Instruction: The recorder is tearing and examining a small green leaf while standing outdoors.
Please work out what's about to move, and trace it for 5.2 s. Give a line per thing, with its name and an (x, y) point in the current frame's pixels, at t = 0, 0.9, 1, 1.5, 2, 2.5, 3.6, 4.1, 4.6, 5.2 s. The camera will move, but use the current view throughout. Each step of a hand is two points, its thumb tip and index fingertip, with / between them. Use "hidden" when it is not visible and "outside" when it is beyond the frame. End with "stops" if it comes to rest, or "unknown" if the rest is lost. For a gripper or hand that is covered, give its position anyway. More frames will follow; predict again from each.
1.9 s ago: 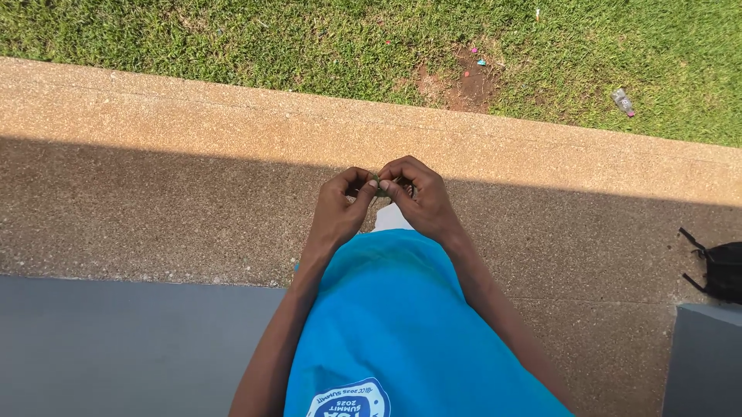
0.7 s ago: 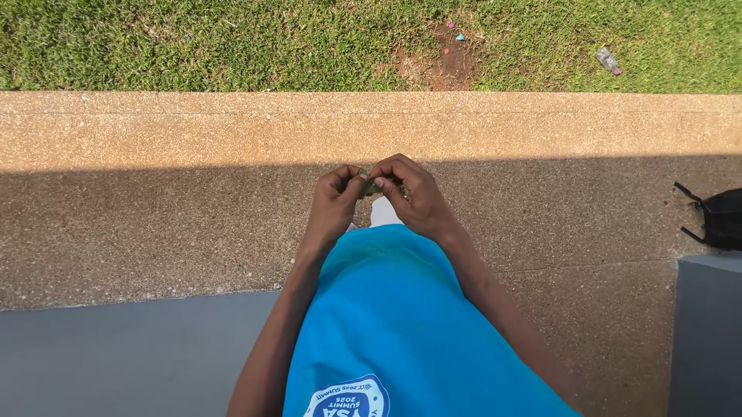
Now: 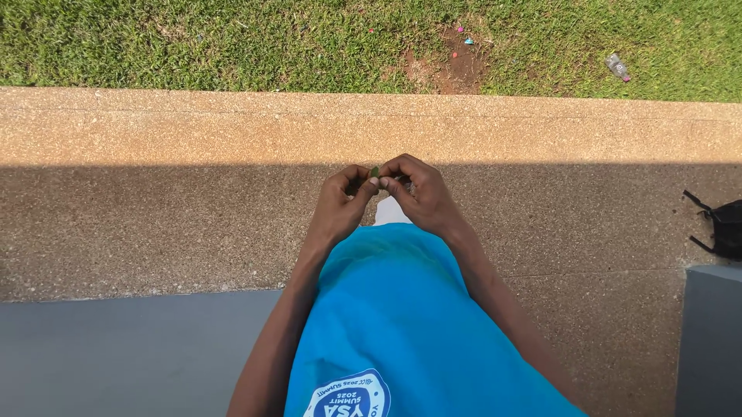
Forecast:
small green leaf: (376, 175) (375, 172) (374, 172) (370, 182) (367, 181) (369, 173) (373, 158) (367, 170) (373, 163) (391, 148)
left hand: (374, 180)/(376, 181) (373, 181)/(375, 180) (373, 180)/(375, 180) (367, 176)/(372, 180) (364, 173)/(370, 180) (367, 179)/(367, 180) (369, 164)/(368, 162) (363, 168)/(361, 169) (367, 165)/(366, 164) (384, 167)/(370, 118)
right hand: (383, 182)/(382, 178) (381, 178)/(380, 173) (381, 178)/(380, 174) (376, 181)/(375, 177) (375, 179)/(372, 175) (374, 178)/(373, 174) (378, 163)/(373, 161) (407, 146)/(405, 141) (385, 174)/(380, 170) (404, 158)/(399, 154)

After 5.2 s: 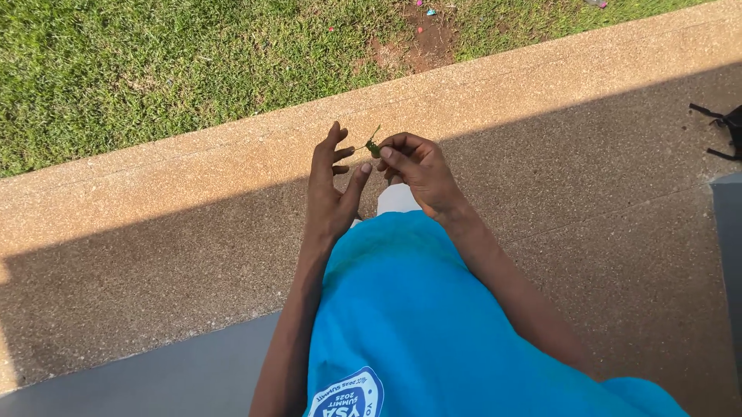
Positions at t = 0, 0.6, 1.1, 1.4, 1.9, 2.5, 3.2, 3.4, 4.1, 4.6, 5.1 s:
small green leaf: (372, 147) (376, 149) (367, 144) (437, 141) (558, 179) outside outside outside outside (594, 246) (518, 248)
left hand: (368, 168)/(341, 124) (368, 130)/(378, 107) (358, 120)/(374, 136) (453, 140)/(454, 144) (575, 187)/(569, 186) outside outside outside outside (588, 246)/(581, 242) (523, 247)/(516, 243)
right hand: (387, 153)/(382, 150) (382, 153)/(375, 150) (409, 145)/(405, 141) (470, 143)/(461, 143) (580, 195)/(566, 187) outside outside outside outside (609, 256)/(586, 248) (542, 253)/(523, 246)

